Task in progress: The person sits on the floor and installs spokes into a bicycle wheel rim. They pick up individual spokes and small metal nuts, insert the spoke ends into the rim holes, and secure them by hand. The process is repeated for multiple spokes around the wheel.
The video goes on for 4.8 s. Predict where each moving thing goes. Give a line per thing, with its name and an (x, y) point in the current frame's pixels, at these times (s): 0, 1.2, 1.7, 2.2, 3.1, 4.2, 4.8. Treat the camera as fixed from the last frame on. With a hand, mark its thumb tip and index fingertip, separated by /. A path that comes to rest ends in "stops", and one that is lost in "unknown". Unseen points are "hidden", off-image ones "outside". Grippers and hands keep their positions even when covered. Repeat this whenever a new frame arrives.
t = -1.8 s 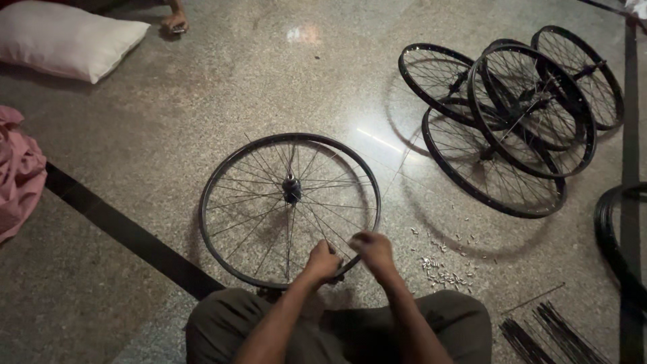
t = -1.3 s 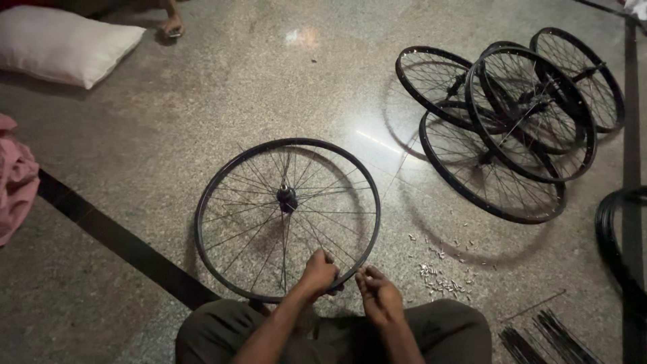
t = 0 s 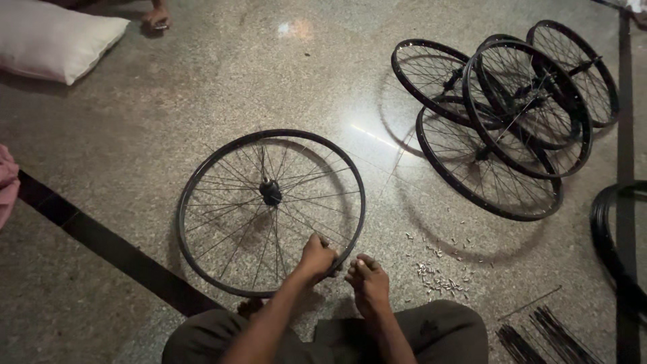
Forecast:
left hand: (338, 250)/(328, 242) (330, 250)/(326, 243) (332, 254)/(327, 246) (330, 254)/(327, 246) (332, 249)/(325, 245) (333, 263)/(327, 262) (334, 257)/(331, 261)
right hand: (359, 261)/(358, 257) (343, 267)/(345, 264) (346, 265)/(346, 261) (341, 270)/(343, 267) (339, 269)/(341, 265) stops

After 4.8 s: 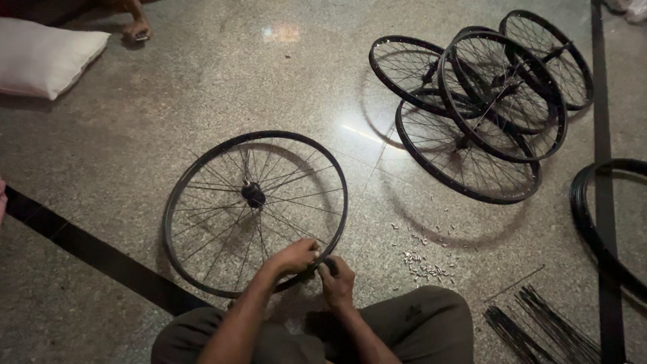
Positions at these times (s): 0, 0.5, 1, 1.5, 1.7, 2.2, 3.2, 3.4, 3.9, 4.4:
black spoked bicycle wheel: (254, 201) (253, 201) (253, 204) (251, 201) (251, 204) (251, 210) (244, 212) (247, 207) (247, 209) (258, 201)
left hand: (320, 253)/(318, 258) (321, 254)/(316, 264) (319, 264)/(315, 266) (316, 263)/(311, 264) (304, 273)/(302, 266) (288, 293)/(285, 289) (302, 267)/(298, 265) (303, 269)/(299, 267) (319, 258)/(310, 255) (316, 259)/(311, 259)
right hand: (322, 265)/(324, 259) (321, 265)/(323, 261) (321, 269)/(323, 265) (347, 261)/(344, 254) (350, 257)/(348, 251) (345, 255)/(347, 255) (325, 264)/(325, 261) (327, 263)/(327, 259) (325, 266)/(324, 263) (322, 270)/(325, 268)

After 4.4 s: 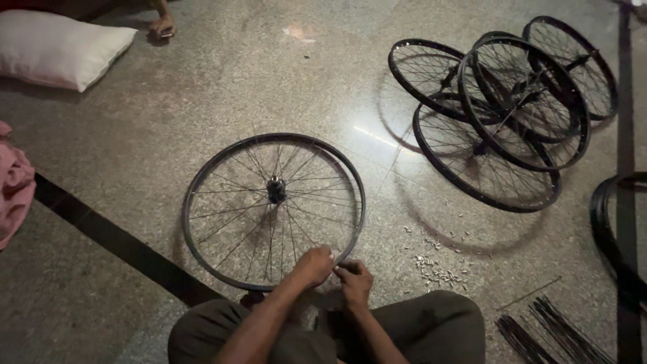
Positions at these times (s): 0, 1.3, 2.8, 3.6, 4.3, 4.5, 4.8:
left hand: (332, 257)/(326, 256) (330, 270)/(324, 269) (333, 258)/(329, 263) (334, 255)/(328, 263) (318, 276)/(314, 274) (318, 279)/(309, 279) (300, 282)/(298, 276)
right hand: (338, 268)/(340, 266) (332, 274)/(332, 268) (334, 269)/(336, 263) (335, 272)/(335, 267) (376, 251)/(374, 246) (373, 246)/(372, 242) (371, 245)/(370, 245)

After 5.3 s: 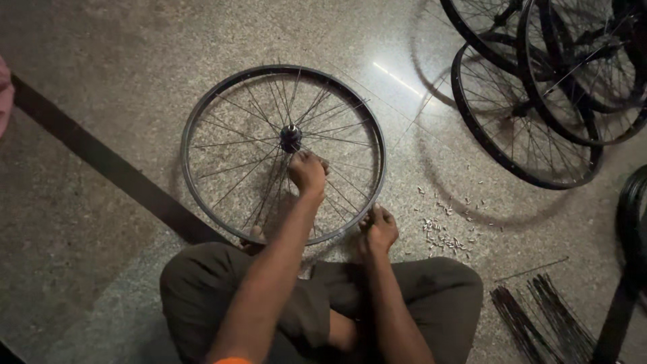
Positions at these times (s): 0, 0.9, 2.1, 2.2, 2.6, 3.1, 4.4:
left hand: (310, 150)/(316, 154) (327, 171)/(325, 180) (344, 214)/(336, 210) (344, 214)/(336, 210) (345, 214)/(338, 211) (346, 211)/(338, 208) (348, 214)/(340, 218)
right hand: (376, 207)/(377, 208) (375, 209)/(372, 208) (347, 230)/(348, 226) (346, 233)/(347, 228) (349, 231)/(352, 227) (347, 229)/(347, 226) (346, 226)/(348, 222)

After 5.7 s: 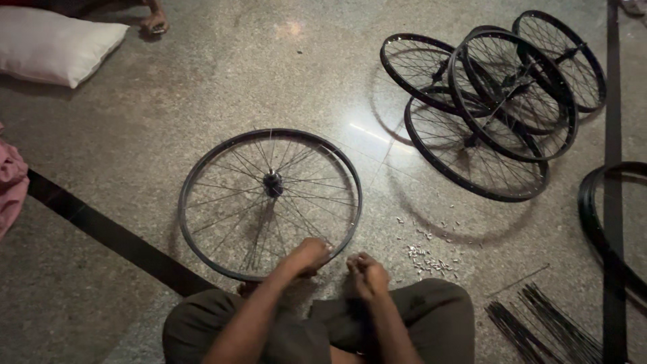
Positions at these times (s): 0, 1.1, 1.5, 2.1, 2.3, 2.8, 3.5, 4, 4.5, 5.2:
left hand: (328, 256)/(324, 254) (316, 258)/(312, 261) (320, 265)/(311, 270) (313, 258)/(308, 242) (323, 258)/(319, 257) (318, 262)/(314, 259) (330, 244)/(327, 251) (333, 245)/(333, 250) (334, 243)/(333, 251) (331, 241)/(324, 243)
right hand: (360, 253)/(356, 246) (355, 245)/(352, 242) (350, 248)/(349, 246) (346, 253)/(345, 252) (345, 253)/(344, 253) (341, 259)/(341, 261) (343, 258)/(341, 253) (342, 256)/(341, 253) (338, 256)/(340, 254) (335, 257)/(338, 252)

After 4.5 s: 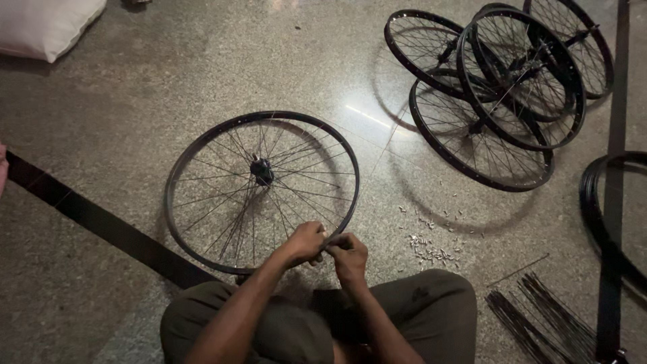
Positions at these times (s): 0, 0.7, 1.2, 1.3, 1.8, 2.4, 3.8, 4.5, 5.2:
left hand: (327, 233)/(325, 241) (323, 231)/(316, 232) (328, 233)/(321, 238) (329, 237)/(327, 240) (328, 233)/(321, 235) (326, 234)/(319, 239) (289, 206)/(286, 208) (315, 233)/(306, 227) (321, 231)/(317, 226)
right hand: (330, 247)/(332, 244) (327, 247)/(330, 242) (330, 247)/(331, 242) (329, 246)/(333, 242) (329, 247)/(332, 243) (328, 250)/(329, 245) (289, 195)/(294, 199) (351, 237)/(344, 231) (338, 251)/(336, 245)

